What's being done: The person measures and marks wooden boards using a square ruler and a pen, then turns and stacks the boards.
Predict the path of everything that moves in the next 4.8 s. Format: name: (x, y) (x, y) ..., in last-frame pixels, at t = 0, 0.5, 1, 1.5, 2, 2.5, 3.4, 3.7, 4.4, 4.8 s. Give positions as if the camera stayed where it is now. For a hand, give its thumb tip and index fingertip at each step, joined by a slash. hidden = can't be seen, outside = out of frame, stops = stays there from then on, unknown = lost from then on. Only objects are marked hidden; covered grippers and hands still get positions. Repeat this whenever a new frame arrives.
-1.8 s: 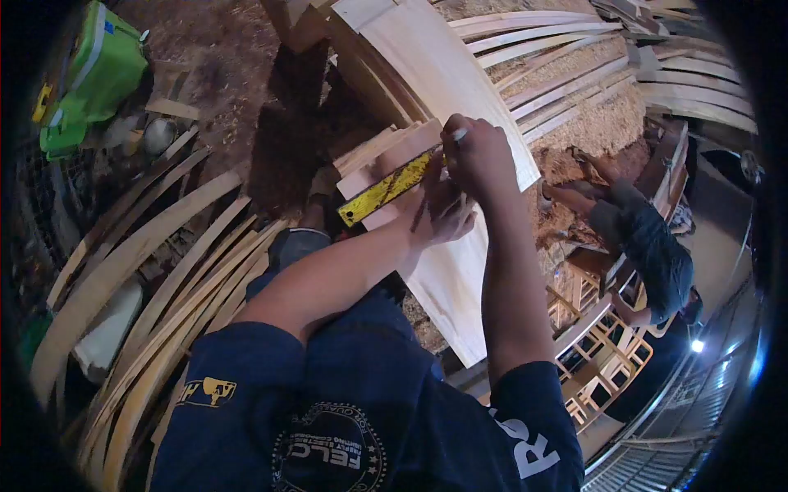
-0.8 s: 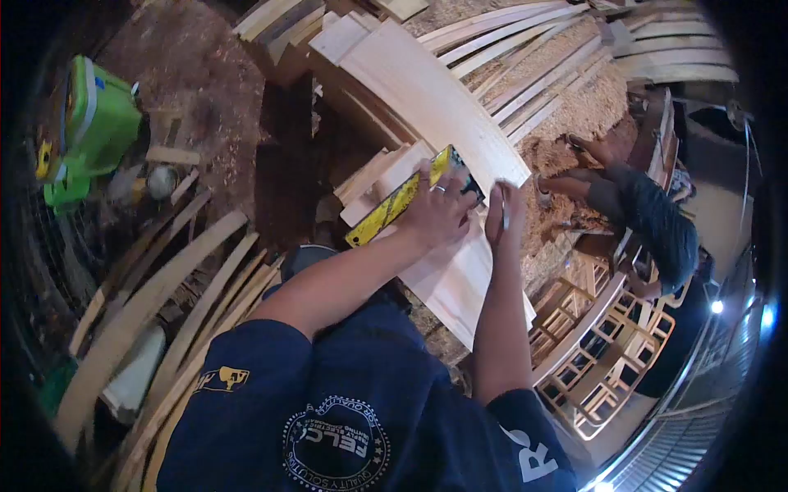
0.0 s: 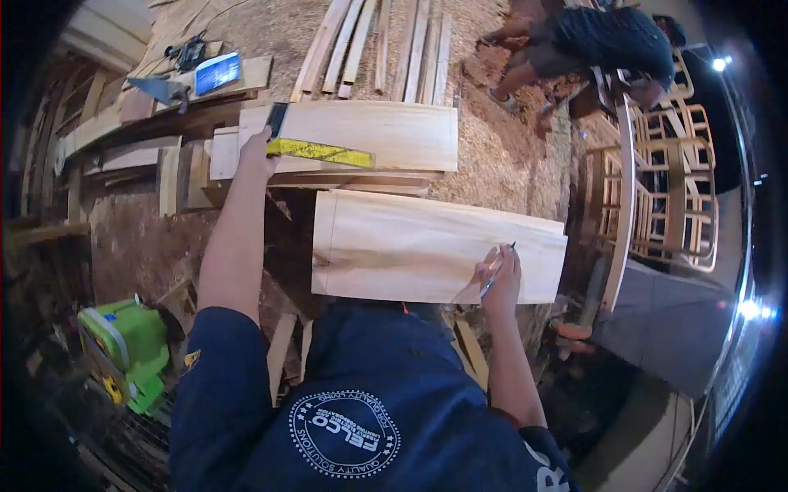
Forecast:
yellow try square with black handle: (308, 150) (328, 133) stops
pen: (496, 271) (505, 272) (563, 264) (601, 289) (594, 286) (603, 285) (369, 221) (271, 265) hidden hidden
wide wooden board with brown grain patch: (437, 250) (437, 250) (454, 262) (497, 286) (490, 294) (449, 276) (128, 311) (58, 364) (129, 207) (147, 180)
left hand: (265, 125)/(268, 127) (301, 147)/(288, 153) (326, 207)/(324, 212) (270, 270)/(311, 281) (262, 289)/(305, 292) (265, 243)/(297, 253) (79, 358)/(76, 346) unknown
right hand: (484, 266)/(504, 247) (494, 267)/(514, 250) (555, 259)/(561, 263) (612, 276)/(600, 274) (609, 278)/(594, 276) (602, 260)/(593, 258) (326, 199)/(326, 198) (236, 267)/(245, 266) (268, 305)/(280, 303) (256, 317)/(270, 320)

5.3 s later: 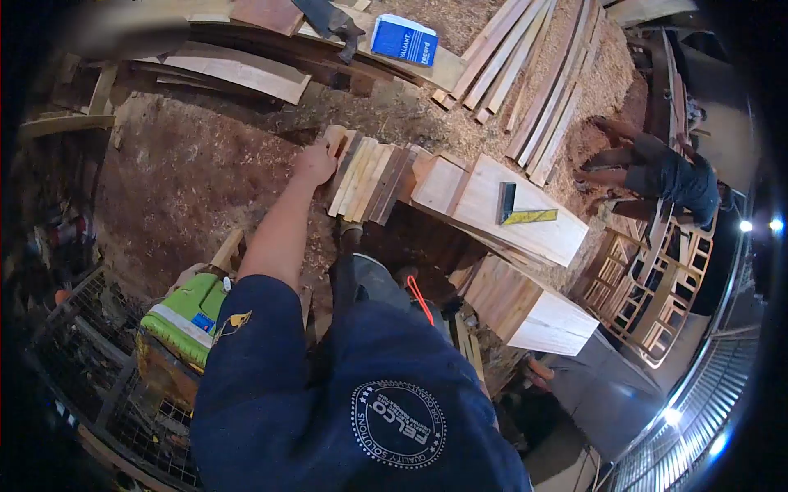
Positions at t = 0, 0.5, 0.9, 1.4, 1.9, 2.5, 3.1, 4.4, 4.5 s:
yellow try square with black handle: (524, 216) (524, 216) (524, 216) (524, 216) (524, 216) (524, 216) (524, 216) (533, 214) (535, 196)
wide wooden board with brown grain patch: (332, 148) (338, 163) stops
left hand: (332, 162)/(323, 146) (311, 297)/(313, 291) (333, 354)/(334, 348) (388, 389)/(384, 381) (390, 371)/(384, 364) (402, 371)/(396, 364) (479, 388)/(472, 385) (524, 222)/(528, 208) (529, 211)/(534, 193)
right hand: (463, 378)/(458, 376) (463, 394)/(454, 390) (483, 408)/(477, 406) (480, 416)/(480, 408) (487, 422)/(485, 415) (506, 411)/(502, 403) (541, 381)/(539, 381) (500, 384)/(496, 388) (496, 386)/(492, 390)

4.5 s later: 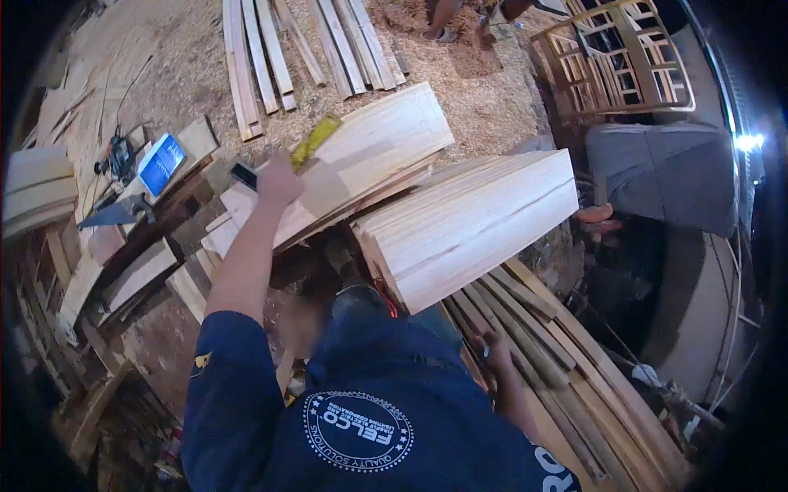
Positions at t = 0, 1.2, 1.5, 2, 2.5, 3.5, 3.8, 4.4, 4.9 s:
yellow try square with black handle: (305, 149) (326, 196) (426, 251) (534, 237) (442, 269) (395, 270) (385, 259) (387, 277) (422, 247)
pen: (485, 349) (496, 324) (569, 256) (623, 178) (625, 171) (617, 172) (620, 181) (589, 216) (464, 290)
wide curved pale wooden board: (342, 160) (395, 168) (483, 174) (538, 177) (506, 199) (498, 198) (514, 202) (509, 221) (493, 239)
left hand: (300, 178)/(289, 157) (318, 225)/(302, 200) (406, 279)/(413, 260) (537, 254)/(543, 241) (475, 297)/(433, 292) (435, 291)/(402, 286) (421, 290)/(395, 291) (435, 294)/(410, 292) (446, 298)/(416, 293)
right hand: (479, 338)/(482, 343) (494, 316)/(495, 319) (568, 243)/(567, 243) (628, 163)/(611, 154) (629, 160)/(612, 147) (615, 163)/(607, 160) (618, 169)/(610, 170) (585, 201)/(572, 195) (441, 301)/(431, 290)

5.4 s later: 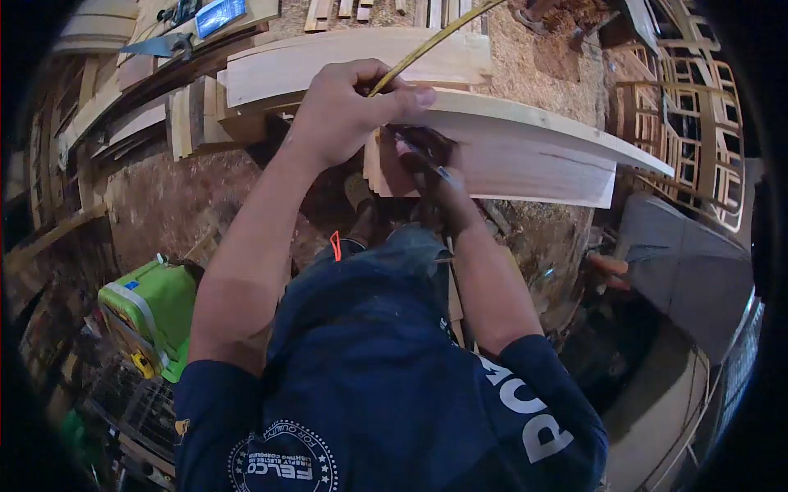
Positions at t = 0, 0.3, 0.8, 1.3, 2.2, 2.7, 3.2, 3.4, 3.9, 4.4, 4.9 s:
yellow try square with black handle: (419, 52) (412, 59) (408, 61) (404, 62) (410, 56) (419, 59) (411, 57) (415, 58) (417, 44) (418, 37) (424, 43)
pen: (431, 164) (430, 164) (427, 160) (429, 158) (448, 173) (493, 245) (546, 241) (586, 238) (638, 199) (626, 181) (625, 179)
wide curved pale wooden board: (517, 135) (519, 136) (518, 135) (510, 131) (525, 133) (527, 145) (553, 152) (561, 148) (542, 141) (514, 129) (515, 129)
left hand: (426, 102)/(403, 104) (428, 102)/(402, 105) (428, 101)/(402, 106) (428, 98)/(402, 102) (428, 99)/(403, 101) (434, 104)/(401, 105) (428, 94)/(396, 100) (418, 88)/(393, 94) (428, 90)/(399, 88) (431, 89)/(402, 84) (441, 95)/(405, 86)
right hand: (400, 154)/(404, 134) (400, 157)/(406, 126) (405, 153)/(400, 129) (403, 155)/(400, 126) (409, 160)/(410, 148) (458, 222)/(463, 212) (516, 229)/(516, 228) (563, 221)/(561, 220) (631, 187)/(628, 185) (621, 174)/(619, 169) (621, 172)/(619, 168)

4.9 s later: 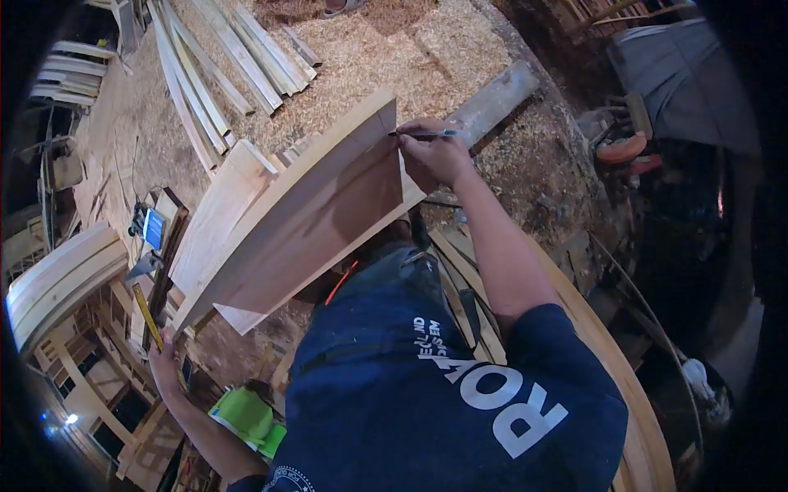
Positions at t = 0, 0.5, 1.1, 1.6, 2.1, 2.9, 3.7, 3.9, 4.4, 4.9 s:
yellow try square with black handle: (150, 322) (149, 320) (149, 321) (149, 322) (149, 322) (160, 307) (186, 317) (240, 341) (231, 346) (226, 317)
pen: (425, 133) (430, 134) (429, 134) (427, 133) (428, 134) (413, 127) (137, 239) (185, 163) (213, 162) (253, 304)
wide curved pale wooden board: (293, 207) (288, 209) (287, 207) (286, 209) (285, 212) (264, 211) (153, 277) (183, 238) (213, 218) (213, 218)
left hand: (168, 333)/(168, 329) (167, 331)/(168, 328) (166, 331)/(167, 328) (166, 332)/(166, 326) (165, 332)/(166, 326) (168, 304)/(171, 299) (181, 309)/(183, 307) (248, 343)/(249, 341) (239, 348)/(241, 348) (218, 337)/(224, 324)
right hand: (402, 139)/(400, 133) (400, 141)/(399, 131) (401, 141)/(400, 132) (401, 141)/(398, 132) (400, 140)/(400, 132) (366, 121)/(379, 106) (123, 236)/(144, 226) (174, 175)/(194, 169) (206, 169)/(216, 157) (256, 319)/(249, 299)

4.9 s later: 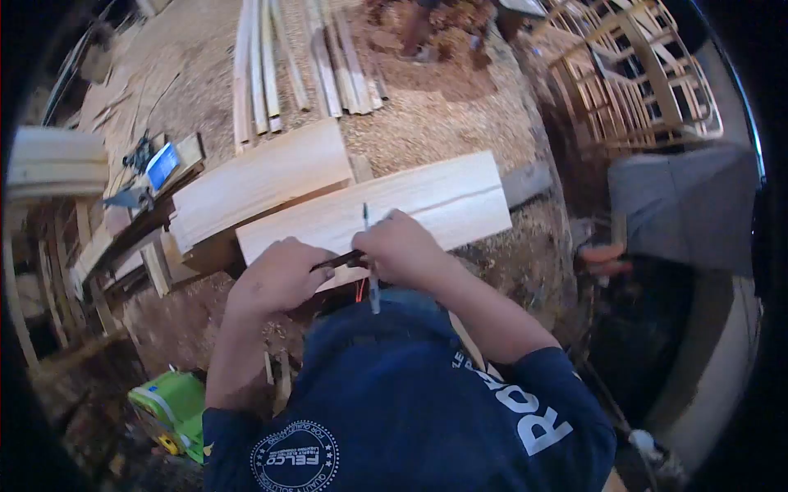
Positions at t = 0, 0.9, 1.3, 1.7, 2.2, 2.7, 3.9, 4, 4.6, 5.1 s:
yellow try square with black handle: (335, 261) (525, 209) (525, 217) (524, 220) (531, 210) (520, 229) (490, 170) (469, 183) (478, 245) (484, 220)
pen: (371, 258) (504, 242) (504, 246) (506, 244) (511, 236) hidden (538, 212) (557, 218) (477, 292) (481, 261)
wide wooden board with dark center streak: (382, 219) (390, 240) (397, 246) (396, 245) (399, 231) (398, 265) (414, 221) stops
left hand: (325, 277)/(328, 268) (392, 240)/(381, 208) (398, 251)/(388, 218) (399, 251)/(395, 219) (401, 232)/(392, 200) (415, 266)/(410, 253) (467, 180)/(452, 183) (477, 201)/(474, 174) (460, 288)/(480, 251) (463, 267)/(492, 230)
right hand: (368, 274)/(366, 252) (498, 235)/(507, 239) (498, 239)/(500, 242) (497, 239)/(500, 243) (503, 225)/(502, 233) (501, 234)/(498, 242) (536, 196)/(558, 189) (554, 204)/(557, 204) (475, 283)/(477, 274) (482, 252)/(487, 246)

